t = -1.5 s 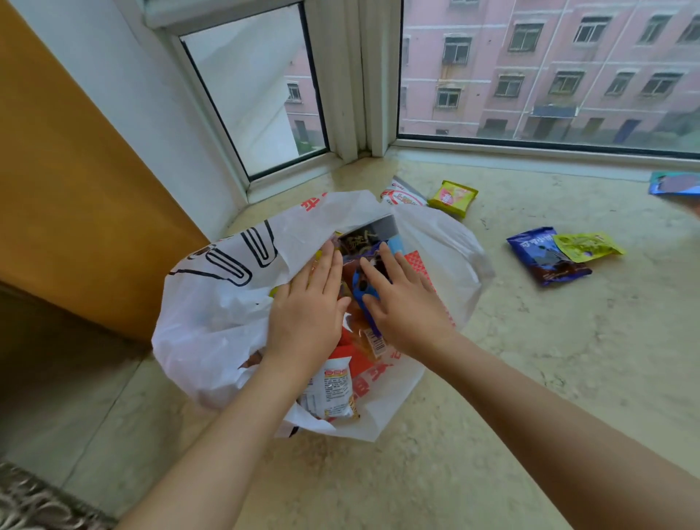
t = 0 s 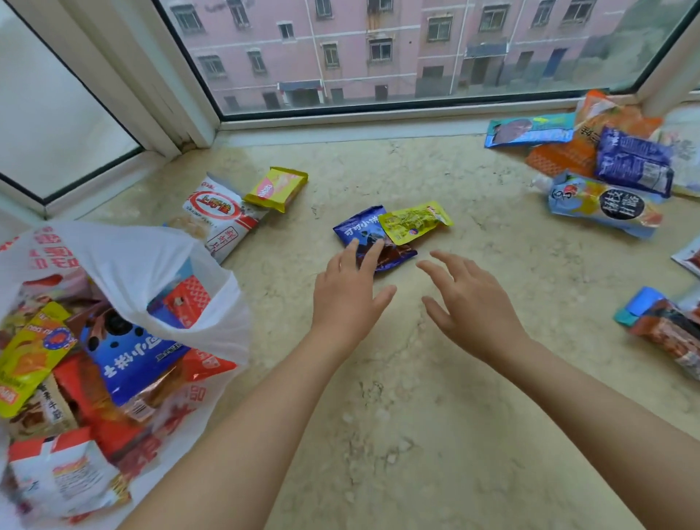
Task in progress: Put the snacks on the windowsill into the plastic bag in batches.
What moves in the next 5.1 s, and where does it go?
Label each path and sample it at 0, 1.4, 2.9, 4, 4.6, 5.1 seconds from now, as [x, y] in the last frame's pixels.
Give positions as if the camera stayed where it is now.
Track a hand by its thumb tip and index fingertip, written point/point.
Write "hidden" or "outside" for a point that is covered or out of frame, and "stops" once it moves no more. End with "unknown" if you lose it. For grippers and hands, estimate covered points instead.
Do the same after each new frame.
white plastic bag: [109, 366] [109, 366] [109, 366] [23, 399] [4, 403] outside
small blue cookie packet: [372, 238] [344, 286] outside hidden hidden hidden
yellow-green snack sachet: [415, 222] [398, 264] outside outside stops
left hand: [393, 279]/[376, 234] [356, 307]/[343, 268] [32, 454]/[4, 400] outside outside unknown
right hand: [430, 307]/[426, 269] [412, 284]/[403, 252] outside/[6, 418] [162, 365]/[124, 319] [128, 335]/[105, 261] outside

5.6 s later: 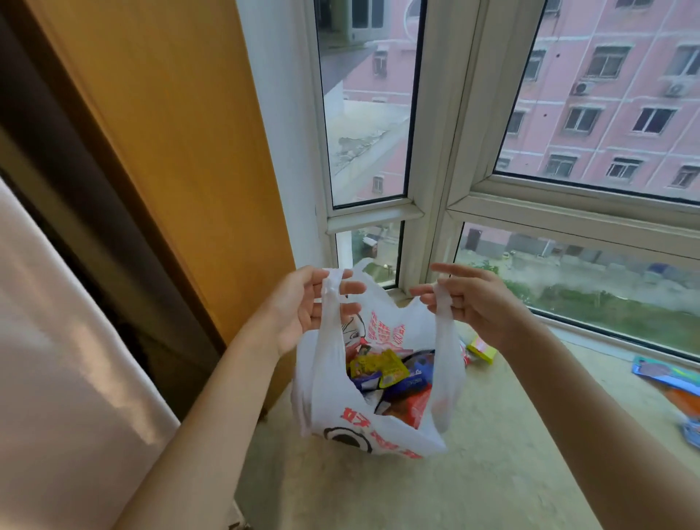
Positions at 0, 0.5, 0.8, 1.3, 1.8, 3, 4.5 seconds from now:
white plastic bag: [380, 377] [391, 426] [394, 448] [404, 471] [406, 478] [388, 450] [388, 450]
yellow Nabati wafer packet: [481, 350] [481, 350] [481, 350] [481, 350] [481, 350] [481, 350] [488, 337]
left hand: [326, 277]/[353, 279] [324, 337]/[329, 335] [328, 354]/[304, 368] [329, 394]/[351, 353] [412, 418]/[416, 390] [467, 360]/[458, 319] [447, 361]/[451, 332]
right hand: [437, 286]/[430, 268] [476, 358]/[477, 329] [462, 383]/[472, 350] [473, 429]/[480, 397] [463, 415]/[467, 384] [496, 380]/[498, 352] [477, 345]/[484, 337]

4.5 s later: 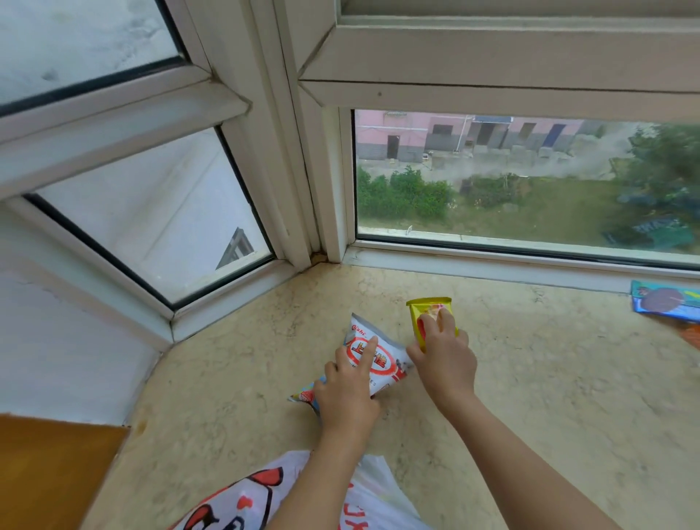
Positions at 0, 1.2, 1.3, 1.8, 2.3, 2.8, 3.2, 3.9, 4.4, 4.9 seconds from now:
white and red snack bag: [363, 364] outside outside outside outside outside outside outside outside outside
yellow Nabati wafer packet: [432, 321] outside outside outside outside outside outside outside outside outside

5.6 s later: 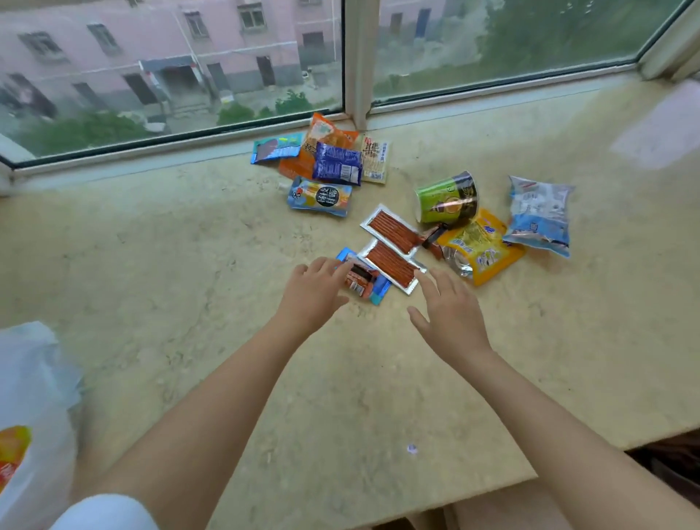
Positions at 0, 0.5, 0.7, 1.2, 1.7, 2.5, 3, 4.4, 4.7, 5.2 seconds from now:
blue and brown snack packets bunch: [363, 278] [364, 283] [362, 288] [348, 313] [316, 320] outside outside outside stops
clear packet of spicy strips: [390, 264] [388, 263] [385, 263] [373, 277] [347, 288] [48, 410] outside hidden outside outside
left hand: [348, 294]/[349, 254] [367, 282]/[368, 247] [365, 292]/[358, 255] [355, 321]/[337, 297] [323, 328]/[312, 309] outside outside outside outside [270, 287]/[255, 247]
right hand: [412, 311]/[422, 278] [394, 279]/[408, 259] [390, 280]/[404, 256] [381, 294]/[398, 265] [361, 297]/[363, 283] [46, 441]/[9, 396] outside outside [52, 369]/[36, 334] [300, 287]/[306, 256]

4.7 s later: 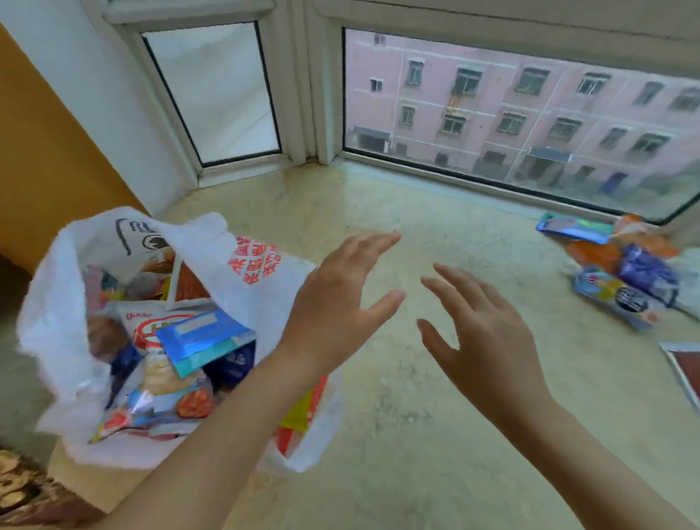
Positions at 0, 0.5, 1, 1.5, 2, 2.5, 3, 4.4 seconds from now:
clear packet of spicy strips: [686, 372] [686, 372] [686, 372] [677, 366] [671, 381] [682, 378] [625, 357] [202, 304]
blue and yellow spouted jelly pouch: [618, 297] [618, 297] [618, 297] [614, 294] [602, 315] [604, 333] [509, 349] [123, 307]
left hand: [403, 289]/[399, 233] [641, 371]/[646, 318] [672, 349]/[686, 313] [644, 298]/[619, 278] [629, 325]/[583, 290] [631, 349]/[610, 317] [537, 372]/[510, 311] [133, 300]/[104, 276]
right hand: [422, 322]/[429, 282] [699, 397]/outside outside [681, 371]/[691, 346] [670, 384]/outside [690, 373]/[689, 345] [635, 363]/[652, 314] [187, 301]/[191, 253]

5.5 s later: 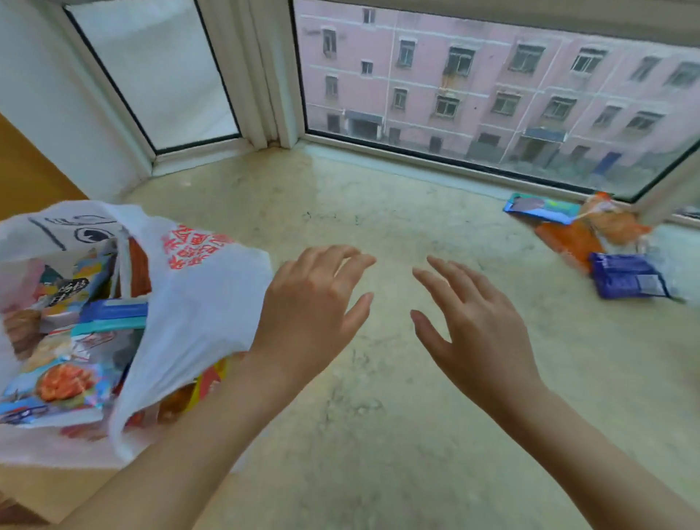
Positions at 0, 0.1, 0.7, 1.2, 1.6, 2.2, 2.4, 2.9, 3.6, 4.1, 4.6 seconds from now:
teal and blue chocolate wafer packet: [542, 208] [542, 208] [542, 208] [542, 208] [548, 206] [580, 228] [573, 251] [541, 296] [431, 421] [218, 506] outside
orange snack bag: [591, 229] [591, 229] [591, 229] [591, 229] [591, 229] [592, 243] [580, 260] [551, 299] [446, 409] [258, 458] [6, 392]
dark purple-blue snack packet: [629, 275] [629, 275] [629, 275] [629, 275] [629, 275] [629, 275] [629, 275] [638, 341] [520, 411] [375, 421] outside
left hand: [366, 295]/[365, 262] [423, 303]/[418, 271] [611, 313]/[604, 273] [551, 231]/[571, 204] [541, 207]/[556, 190] [618, 205]/[575, 233] [595, 248]/[579, 254] [570, 285]/[531, 277] [453, 398]/[417, 382] [246, 472]/[217, 428] outside
right hand: [417, 312]/[422, 273] [482, 320]/[486, 282] [658, 335]/[665, 309] [620, 297]/[635, 272] [596, 246]/[621, 227] [585, 271]/[595, 243] [581, 294]/[591, 257] [611, 344]/[623, 309] [532, 459]/[514, 418] [402, 458]/[373, 418] [12, 325]/outside

